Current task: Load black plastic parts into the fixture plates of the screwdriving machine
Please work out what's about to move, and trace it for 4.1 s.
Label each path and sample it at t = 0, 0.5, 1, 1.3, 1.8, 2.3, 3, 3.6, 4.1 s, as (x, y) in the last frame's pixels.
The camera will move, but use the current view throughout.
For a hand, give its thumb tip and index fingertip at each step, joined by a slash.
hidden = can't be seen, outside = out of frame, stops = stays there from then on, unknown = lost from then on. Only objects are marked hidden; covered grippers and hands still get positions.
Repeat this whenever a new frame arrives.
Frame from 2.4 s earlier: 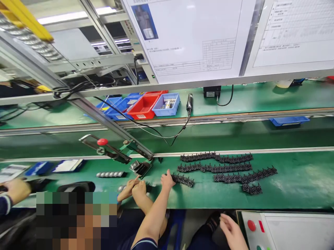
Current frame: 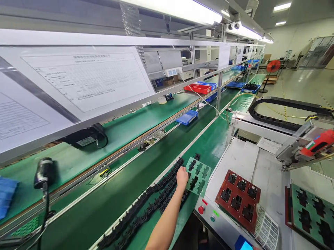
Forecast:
green slotted cover plate: (197, 176) (209, 186) stops
sheet of sticker labels: (266, 228) (266, 228) (267, 229) (265, 230) (280, 237) (285, 240) (287, 244) (283, 235) (284, 233)
left hand: (187, 167)/(189, 169) (189, 189)/(187, 183) (189, 190)/(187, 183) (227, 191)/(228, 188) (280, 228)/(285, 221) (286, 231)/(284, 227) (290, 238)/(286, 229) (288, 237)/(288, 223) (251, 206)/(247, 197)

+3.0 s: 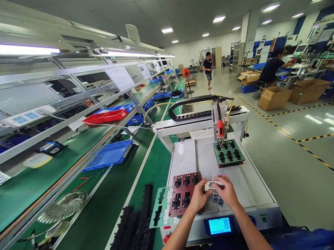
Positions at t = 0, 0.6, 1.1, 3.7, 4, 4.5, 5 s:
left hand: (213, 190)/(211, 186) (212, 190)/(211, 181) (189, 193)/(187, 187) (217, 192)/(218, 184) (217, 193)/(221, 191) (216, 185)/(217, 186) (214, 186)/(217, 186)
right hand: (214, 183)/(213, 180) (213, 188)/(208, 187) (195, 179)/(195, 169) unknown

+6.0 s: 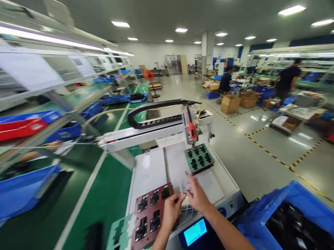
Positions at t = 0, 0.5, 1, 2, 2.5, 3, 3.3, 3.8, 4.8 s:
black plastic part: (154, 198) (151, 199) (136, 222) (130, 240) (129, 240) (127, 244) (127, 244) (123, 248) outside
left hand: (187, 195)/(187, 197) (145, 214)/(145, 209) (131, 236)/(143, 221) outside/(126, 234) outside/(123, 235) outside/(123, 237) outside/(123, 238) outside/(121, 240) outside/(147, 235)
right hand: (188, 193)/(188, 176) (158, 207)/(154, 188) (139, 203)/(153, 176) (132, 241)/(154, 199) (132, 241)/(151, 199) (128, 248)/(149, 198) (131, 246)/(151, 197) outside/(136, 225) (140, 224)/(157, 190)

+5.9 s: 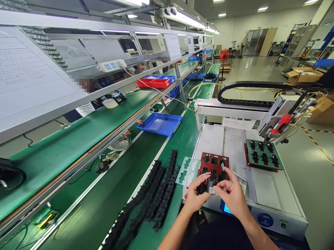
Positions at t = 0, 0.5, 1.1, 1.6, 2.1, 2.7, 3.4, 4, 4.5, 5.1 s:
black plastic part: (201, 188) (201, 189) (192, 203) (204, 187) (207, 184) (207, 183) outside hidden hidden hidden
black plastic part: (212, 183) (212, 180) (200, 186) hidden hidden hidden outside hidden hidden hidden
black plastic part: hidden hidden (211, 176) (213, 187) (216, 182) (217, 181) outside hidden hidden hidden
left hand: (214, 192)/(211, 177) (212, 191)/(209, 178) (196, 189)/(199, 183) (216, 198)/(213, 177) (220, 191)/(215, 173) (220, 190)/(215, 173) outside (259, 180)/(262, 178) (247, 181)/(251, 180) (246, 176)/(245, 180)
right hand: (215, 186)/(224, 168) (209, 185)/(215, 168) (216, 169)/(221, 162) (222, 178)/(223, 172) (219, 183)/(219, 190) (219, 184)/(220, 191) outside (263, 193)/(261, 192) (256, 181)/(252, 180) (255, 186)/(250, 182)

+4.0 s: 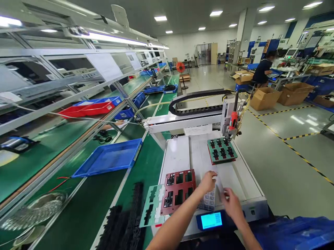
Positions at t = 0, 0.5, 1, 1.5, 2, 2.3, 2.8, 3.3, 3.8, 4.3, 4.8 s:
sheet of sticker labels: (211, 194) (210, 194) (209, 194) (207, 189) (207, 185) stops
black plastic part: (170, 180) (170, 180) (170, 180) (170, 180) (170, 181) (164, 190) (159, 209) (158, 210) (153, 216) (148, 224) (157, 246)
black plastic part: (169, 199) (169, 199) (169, 199) (169, 199) hidden hidden hidden hidden hidden (171, 198) (156, 223)
left hand: (220, 182)/(223, 178) (212, 187)/(215, 184) (209, 182)/(210, 186) (206, 177)/(208, 176) (159, 192)/(162, 190) (153, 204)/(160, 197) (150, 227)/(146, 207) (146, 232)/(144, 212) (138, 242)/(136, 218) (139, 237)/(141, 221) (138, 246)/(156, 218)
right hand: (224, 193)/(225, 192) (219, 183)/(217, 183) (217, 190)/(213, 187) (212, 184)/(210, 175) (166, 181)/(167, 165) (159, 182)/(172, 161) (148, 217)/(161, 191) (145, 221)/(162, 191) (143, 229)/(156, 199) (160, 206)/(166, 190) (148, 218)/(157, 200)

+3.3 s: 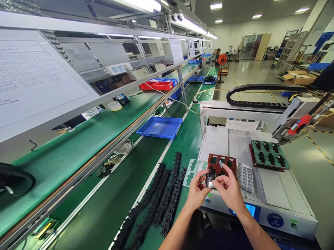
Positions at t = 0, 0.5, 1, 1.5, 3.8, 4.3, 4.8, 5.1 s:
black plastic part: (211, 178) (208, 180) (196, 186) (208, 204) hidden hidden hidden hidden
black plastic part: hidden hidden (214, 175) (208, 187) hidden hidden hidden hidden
black plastic part: hidden hidden hidden hidden hidden hidden (215, 183) (229, 170)
left hand: (214, 188)/(209, 173) (211, 192)/(205, 175) (201, 190)/(197, 181) (208, 194)/(213, 183) (172, 216)/(166, 211) unknown
right hand: (214, 180)/(222, 164) (212, 185)/(222, 167) (211, 176)/(214, 165) (215, 178)/(217, 170) unknown

